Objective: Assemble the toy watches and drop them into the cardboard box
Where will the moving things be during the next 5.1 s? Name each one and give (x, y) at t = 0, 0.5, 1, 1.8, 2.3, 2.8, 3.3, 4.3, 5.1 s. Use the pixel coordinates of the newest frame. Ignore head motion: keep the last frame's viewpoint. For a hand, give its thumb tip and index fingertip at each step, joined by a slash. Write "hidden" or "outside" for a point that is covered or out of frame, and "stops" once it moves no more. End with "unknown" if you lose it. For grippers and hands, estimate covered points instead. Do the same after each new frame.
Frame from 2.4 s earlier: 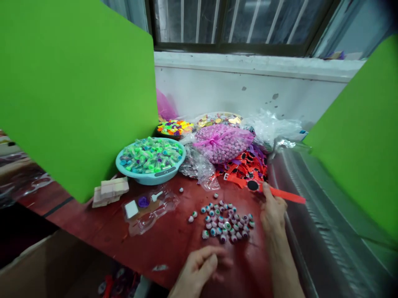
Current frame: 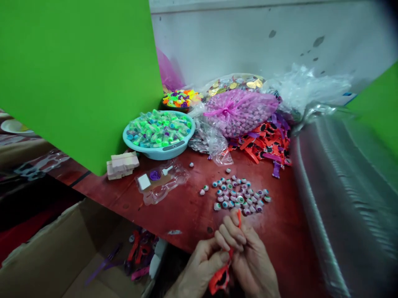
pink plastic bag of toy eyeballs: (241, 113) (241, 113) (241, 113) (237, 99) (233, 101) (234, 101) (233, 102) (234, 110) (234, 110)
pile of red and purple toy watches: (266, 142) (266, 142) (266, 142) (263, 134) (259, 137) (254, 142) (257, 140) (265, 149) (265, 149)
purple toy watch: hidden hidden hidden hidden hidden hidden hidden (253, 142) (239, 187)
right hand: (242, 215)/(242, 229) (254, 139)/(256, 140) (250, 136)/(255, 131) (240, 130)/(248, 120) (259, 135)/(260, 137) (248, 113)/(251, 109) (267, 140)/(273, 133) (265, 148)/(263, 144) (242, 217)/(247, 188)

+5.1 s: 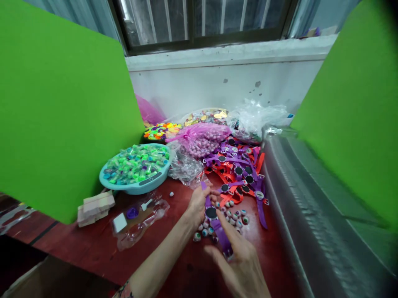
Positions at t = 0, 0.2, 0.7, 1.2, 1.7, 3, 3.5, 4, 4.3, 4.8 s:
purple toy watch: (211, 214) (212, 248) outside (192, 290) (199, 277) outside outside outside outside outside
left hand: (212, 183)/(214, 185) (222, 202)/(226, 210) (207, 267)/(217, 278) (185, 270)/(206, 275) (175, 296)/(174, 293) outside/(199, 293) outside/(202, 293) outside/(194, 289) (187, 294)/(192, 286) outside
right hand: (212, 247)/(216, 214) (244, 233)/(230, 223) (219, 236)/(215, 232) (217, 235)/(217, 235) (237, 247)/(231, 242) outside outside outside outside outside/(198, 275)

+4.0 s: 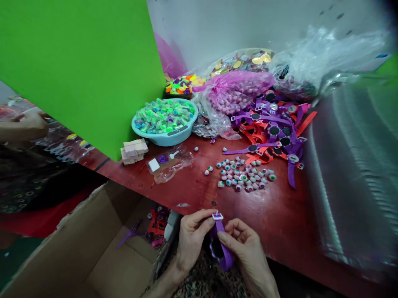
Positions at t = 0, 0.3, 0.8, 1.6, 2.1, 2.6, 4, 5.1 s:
purple toy watch: (220, 247) (218, 243) (219, 241) (226, 256) hidden hidden hidden hidden
purple toy watch: hidden hidden hidden hidden hidden (281, 129) (209, 208) (213, 222)
left hand: (216, 219)/(218, 214) (212, 216)/(216, 212) (215, 223)/(225, 226) (232, 242)/(242, 246) unknown
right hand: (218, 234)/(225, 234) (217, 233)/(224, 233) (218, 222)/(220, 206) (241, 202)/(247, 202) (252, 149)/(252, 154) (272, 122)/(276, 132) (217, 200)/(217, 222) (236, 193)/(235, 198)

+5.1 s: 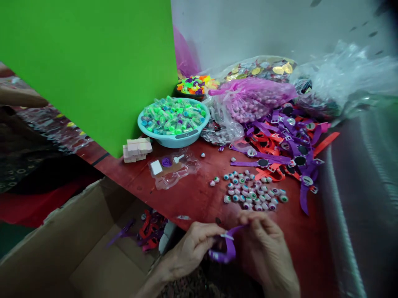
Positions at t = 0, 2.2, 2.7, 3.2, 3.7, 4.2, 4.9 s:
purple toy watch: hidden (234, 211) (235, 236) (243, 245) (235, 260) (244, 265) hidden
left hand: (221, 237)/(232, 246) (239, 190)/(240, 191) (234, 193)/(236, 188) (244, 216)/(255, 214) (233, 243)/(236, 260) (245, 263)/(251, 275) (154, 226)/(152, 229)

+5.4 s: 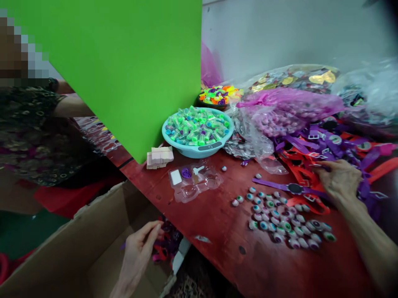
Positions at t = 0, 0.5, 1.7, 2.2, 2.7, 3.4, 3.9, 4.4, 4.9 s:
purple toy watch: hidden outside (294, 288) outside (223, 282) outside (233, 296) (225, 292) (229, 282)
left hand: (162, 226)/(164, 226) (221, 231)/(224, 235) (244, 228)/(235, 208) outside (204, 245)/(210, 242) (227, 273)/(233, 254) (216, 255)/(222, 238) (216, 253)/(227, 250) (228, 266)/(243, 267)
right hand: (313, 166)/(317, 163) outside (309, 296)/(313, 291) unknown

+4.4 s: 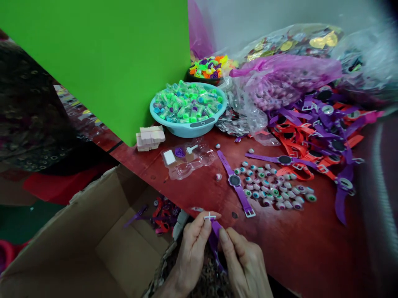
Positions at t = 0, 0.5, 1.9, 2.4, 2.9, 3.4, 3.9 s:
purple toy watch: (217, 248) (221, 240) (227, 241) hidden hidden hidden hidden
purple toy watch: (284, 160) (284, 160) (284, 160) (284, 160) (286, 159) (285, 191) (267, 243)
left hand: (209, 219)/(219, 216) (219, 229)/(233, 228) (232, 231)/(231, 241) unknown
right hand: (221, 237)/(214, 247) (225, 217)/(226, 235) (250, 196)/(258, 201) (314, 166)/(309, 166) (287, 153)/(292, 162) (291, 195)/(286, 190) (299, 223)/(283, 208)

